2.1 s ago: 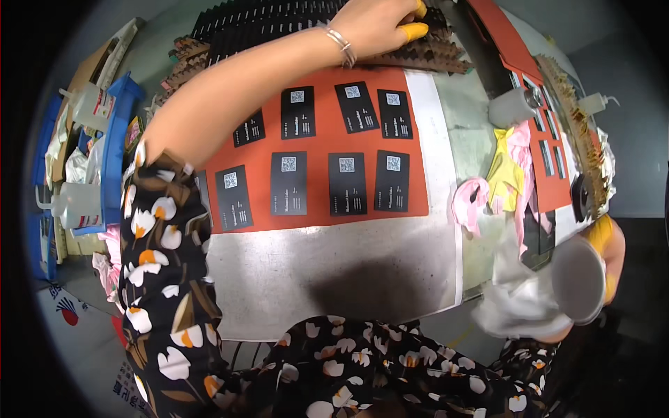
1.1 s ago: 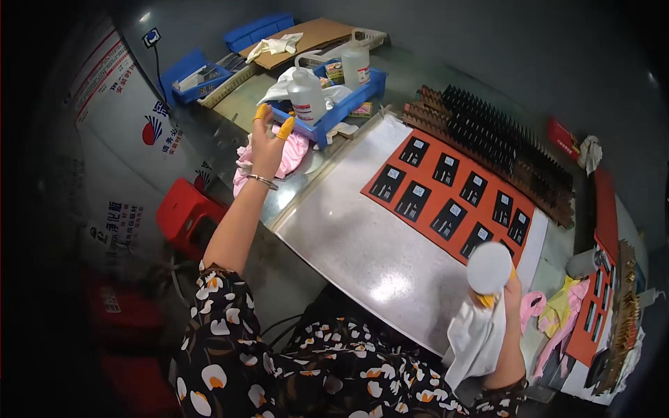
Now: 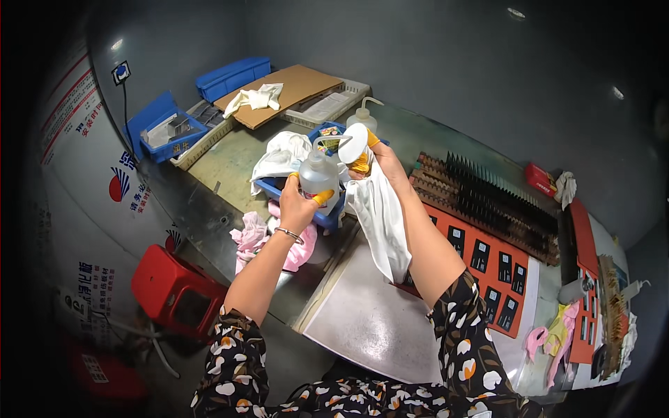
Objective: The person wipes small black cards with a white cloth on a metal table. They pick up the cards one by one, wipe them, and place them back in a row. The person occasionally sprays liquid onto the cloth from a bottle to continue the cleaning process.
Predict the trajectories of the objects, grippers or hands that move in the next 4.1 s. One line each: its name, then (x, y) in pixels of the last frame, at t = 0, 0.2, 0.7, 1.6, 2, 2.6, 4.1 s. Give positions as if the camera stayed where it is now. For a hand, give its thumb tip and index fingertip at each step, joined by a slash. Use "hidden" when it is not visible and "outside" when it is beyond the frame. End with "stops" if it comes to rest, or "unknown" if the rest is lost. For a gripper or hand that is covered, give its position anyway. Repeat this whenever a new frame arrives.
white cloth wrapped over a round pad: (373, 199) (372, 197) (473, 307) (463, 352) (472, 366) (489, 383) (482, 393)
small black card: (407, 268) (407, 268) (407, 268) (428, 286) (449, 312) (347, 319) (345, 299)
small black card: (435, 279) (435, 279) (435, 279) (435, 279) (435, 279) (435, 279) (432, 342)
left hand: (329, 194)/(308, 178) (328, 193)/(308, 179) (339, 244)/(339, 233) (411, 276)/(414, 284) (434, 302)/(437, 311) (377, 302)/(362, 300) (412, 337)/(398, 340)
right hand: (366, 130)/(346, 136) (364, 129)/(345, 134) (486, 255)/(464, 252) (462, 316)/(466, 313) (473, 326)/(478, 321) (499, 347)/(497, 348) (501, 355)/(495, 352)

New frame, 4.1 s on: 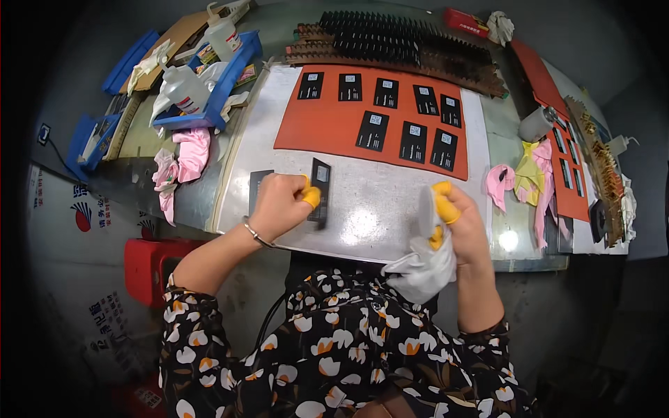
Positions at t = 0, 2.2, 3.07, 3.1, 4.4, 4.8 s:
white cloth wrapped over a round pad: (426, 256) (444, 258) (436, 235) (435, 238) (467, 215) (461, 248)
small black card: (320, 191) (318, 211) stops
small black card: (372, 131) (373, 198) (378, 203) stops
small black card: (413, 142) (413, 142) (426, 152) (427, 156) (432, 219) (432, 219)
small black card: (444, 149) (444, 149) (444, 149) (444, 149) (445, 145) (476, 172)
left hand: (317, 197)/(303, 206) (374, 209)/(362, 208) (405, 137)/(408, 144) (410, 142)/(413, 149) (432, 139)/(426, 147) (464, 177)/(462, 186)
right hand: (434, 197)/(427, 194) (459, 200)/(453, 197) (452, 171)/(455, 169) (449, 179)/(456, 176) (471, 144)/(464, 149) (471, 199)/(479, 195)

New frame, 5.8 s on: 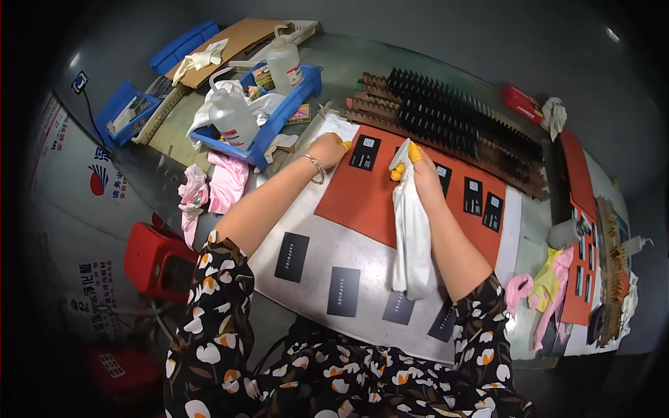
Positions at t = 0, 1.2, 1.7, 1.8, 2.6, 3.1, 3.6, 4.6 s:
white cloth wrapped over a round pad: (411, 219) (432, 364) (432, 233) (430, 229) (398, 302) (465, 252) (458, 254) (482, 251)
small black card: (404, 166) (404, 166) (404, 166) (406, 166) (422, 218) (392, 227) stops
small black card: (442, 179) (442, 179) (442, 179) (442, 179) (442, 179) (442, 179) (435, 186) (434, 241)
left hand: (350, 145)/(339, 147) (346, 190)/(335, 183) (392, 151)/(392, 158) (394, 149)/(394, 158) (410, 217)/(404, 228) (423, 172)/(415, 175) (431, 170)/(427, 177) (458, 186)/(454, 192)
right hand: (412, 147)/(400, 149) (452, 305)/(446, 300) (435, 158)/(427, 157) (429, 157)/(421, 157) (385, 276)/(388, 269) (477, 181)/(467, 184) (470, 183)/(461, 185) (495, 185)/(487, 188)

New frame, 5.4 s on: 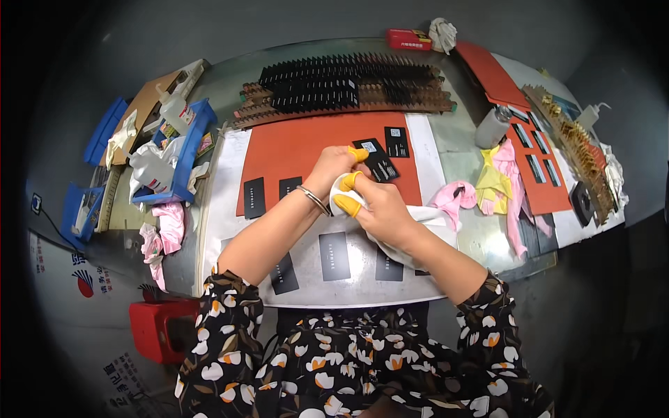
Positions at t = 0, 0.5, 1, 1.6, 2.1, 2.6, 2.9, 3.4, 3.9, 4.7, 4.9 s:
white cloth wrapped over a round pad: (368, 228) (447, 192) (427, 193) (424, 215) (511, 274) (452, 220) (450, 215) (483, 234) (441, 256) (189, 163) (187, 163)
small black card: (376, 160) (374, 197) (371, 173) stops
small black card: (396, 142) (396, 142) (399, 139) (402, 140) (402, 159) (403, 179) stops
left hand: (360, 154)/(365, 161) (386, 163)/(372, 166) (390, 131)/(393, 138) (401, 144)/(408, 150) (427, 200)/(418, 194) (226, 196)/(223, 194) (234, 187)/(241, 189) (274, 260)/(245, 210) (278, 278)/(269, 234) (172, 168)/(149, 168) (171, 169)/(153, 169)
right hand: (348, 197)/(353, 189) (436, 131)/(428, 132) (411, 133)/(406, 136) (407, 165)/(411, 158) (531, 220)/(513, 214) (442, 154)/(428, 162) (442, 155)/(428, 158) (491, 170)/(476, 176) (442, 175)/(416, 174) (162, 118)/(155, 131) (159, 115)/(151, 132)

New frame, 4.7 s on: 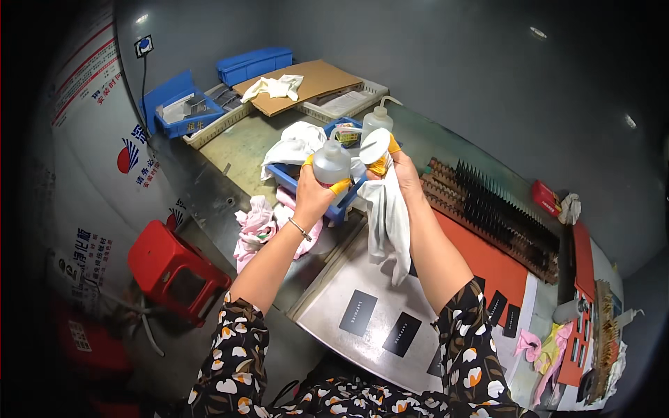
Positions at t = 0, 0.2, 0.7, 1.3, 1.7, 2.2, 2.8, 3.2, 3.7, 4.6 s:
white cloth wrapped over a round pad: (384, 204) (381, 201) (380, 195) (398, 204) (526, 380) (522, 401) (489, 402) (484, 398) (475, 409) (463, 388)
left hand: (347, 183)/(317, 157) (345, 182)/(321, 162) (341, 180)/(323, 165) (336, 178)/(323, 163) (311, 188)/(295, 163) (457, 393)/(483, 362) (453, 416)/(472, 399) outside/(467, 400) outside/(468, 404) (430, 406)/(447, 385)
right hand: (387, 139)/(371, 142) (385, 132)/(364, 137) (384, 126)/(363, 132) (404, 140)/(385, 136) (555, 337)/(546, 330) (545, 359)/(550, 361) (490, 370)/(498, 368) (489, 360)/(497, 360) (479, 385)/(487, 385) (472, 346)/(479, 346)

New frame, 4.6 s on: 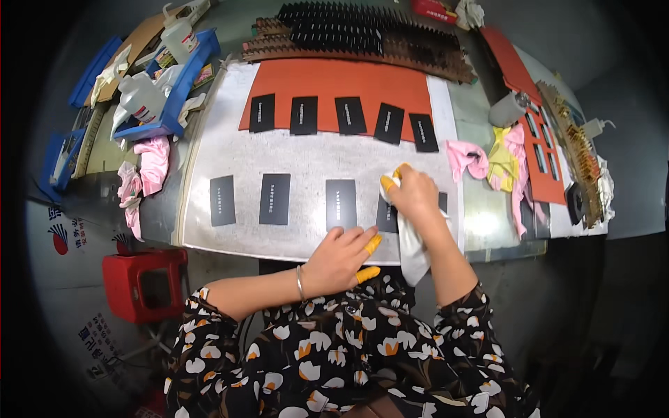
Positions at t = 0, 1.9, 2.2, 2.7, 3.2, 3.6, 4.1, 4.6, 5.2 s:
white cloth wrapped over a round pad: (408, 235) (362, 260) (347, 270) (317, 235) (301, 260) (275, 227) (270, 253) (394, 292) (474, 257)
left hand: (371, 272)/(375, 239) (311, 264)/(314, 242) (270, 254)/(269, 231) (276, 258)/(272, 234) (230, 255)/(224, 235) (230, 254)/(222, 233) (219, 250)/(212, 234) (393, 248)/(397, 175) (444, 235)/(457, 180)
right hand: (389, 180)/(401, 177) (339, 219)/(357, 215) (323, 236)/(335, 224) (283, 187)/(294, 176) (279, 239)/(293, 228) (221, 179)/(233, 168) (224, 221)/(234, 213) (411, 267)/(411, 259) (486, 221)/(483, 220)

